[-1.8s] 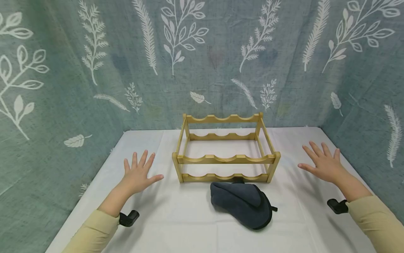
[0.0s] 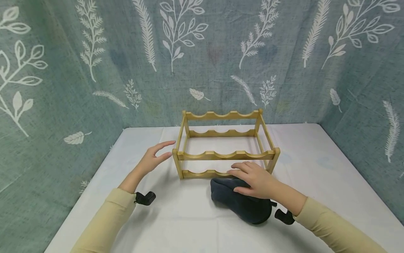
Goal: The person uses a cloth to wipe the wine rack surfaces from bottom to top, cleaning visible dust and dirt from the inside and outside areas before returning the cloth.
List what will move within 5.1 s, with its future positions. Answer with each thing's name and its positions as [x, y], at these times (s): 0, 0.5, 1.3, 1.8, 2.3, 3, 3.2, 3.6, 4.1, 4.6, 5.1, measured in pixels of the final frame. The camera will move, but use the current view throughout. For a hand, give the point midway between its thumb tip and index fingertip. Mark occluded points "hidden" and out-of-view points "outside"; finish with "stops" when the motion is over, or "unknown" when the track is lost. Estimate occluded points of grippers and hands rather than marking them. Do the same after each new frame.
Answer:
dark blue cloth: [242, 201] [242, 201] [241, 202] [240, 200] [232, 197] [210, 195] [206, 197] [209, 198] [226, 198] [243, 198] [258, 200]
right hand: [222, 181] [216, 192] [215, 192] [214, 188] [205, 183] [187, 182] [184, 181] [189, 181] [204, 180] [223, 179] [238, 180]

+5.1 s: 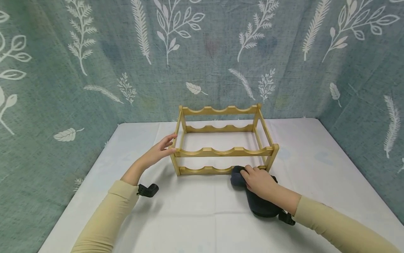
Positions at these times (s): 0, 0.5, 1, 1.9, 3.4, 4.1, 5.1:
dark blue cloth: [256, 197] [273, 197] [279, 197] [259, 197] [219, 198] [199, 198] [248, 198]
right hand: [236, 177] [253, 176] [259, 178] [238, 175] [196, 180] [177, 180] [225, 179]

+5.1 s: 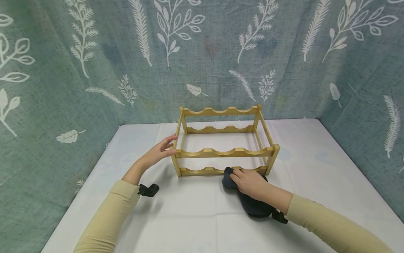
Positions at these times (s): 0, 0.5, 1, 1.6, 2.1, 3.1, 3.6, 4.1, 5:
dark blue cloth: [249, 199] [270, 197] [283, 195] [293, 186] [297, 176] [293, 193] [295, 185] [298, 181] [292, 194]
right hand: [226, 179] [248, 180] [261, 179] [267, 167] [276, 159] [268, 178] [272, 169] [277, 164] [268, 177]

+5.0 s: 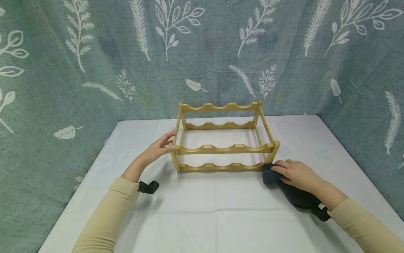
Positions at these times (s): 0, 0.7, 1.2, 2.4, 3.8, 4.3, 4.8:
dark blue cloth: [292, 190] [299, 179] [299, 177] [199, 179] [267, 178] [275, 179] [246, 177]
right hand: [268, 174] [273, 161] [277, 157] [179, 163] [252, 158] [260, 158] [228, 159]

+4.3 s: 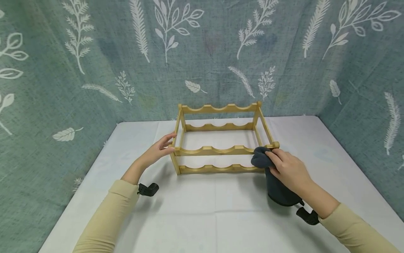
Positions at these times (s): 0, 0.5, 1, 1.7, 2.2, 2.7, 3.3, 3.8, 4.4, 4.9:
dark blue cloth: [275, 180] [246, 179] [213, 179] [226, 179] [265, 179] [283, 178] [292, 169] [301, 168] [313, 165] [311, 165]
wooden wine rack: [223, 140] [223, 140] [223, 140] [223, 140] [223, 140] [223, 140] [223, 140] [223, 140] [222, 141] [217, 146]
right hand: [260, 159] [228, 161] [193, 163] [206, 161] [246, 160] [266, 158] [280, 149] [291, 147] [304, 145] [303, 144]

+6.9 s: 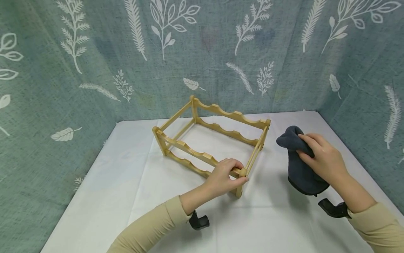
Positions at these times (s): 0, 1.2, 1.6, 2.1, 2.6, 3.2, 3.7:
dark blue cloth: [302, 163] [294, 169] [281, 180] [272, 191] [277, 170] [269, 184] [277, 174]
right hand: [289, 142] [281, 149] [265, 161] [252, 172] [260, 152] [251, 165] [260, 156]

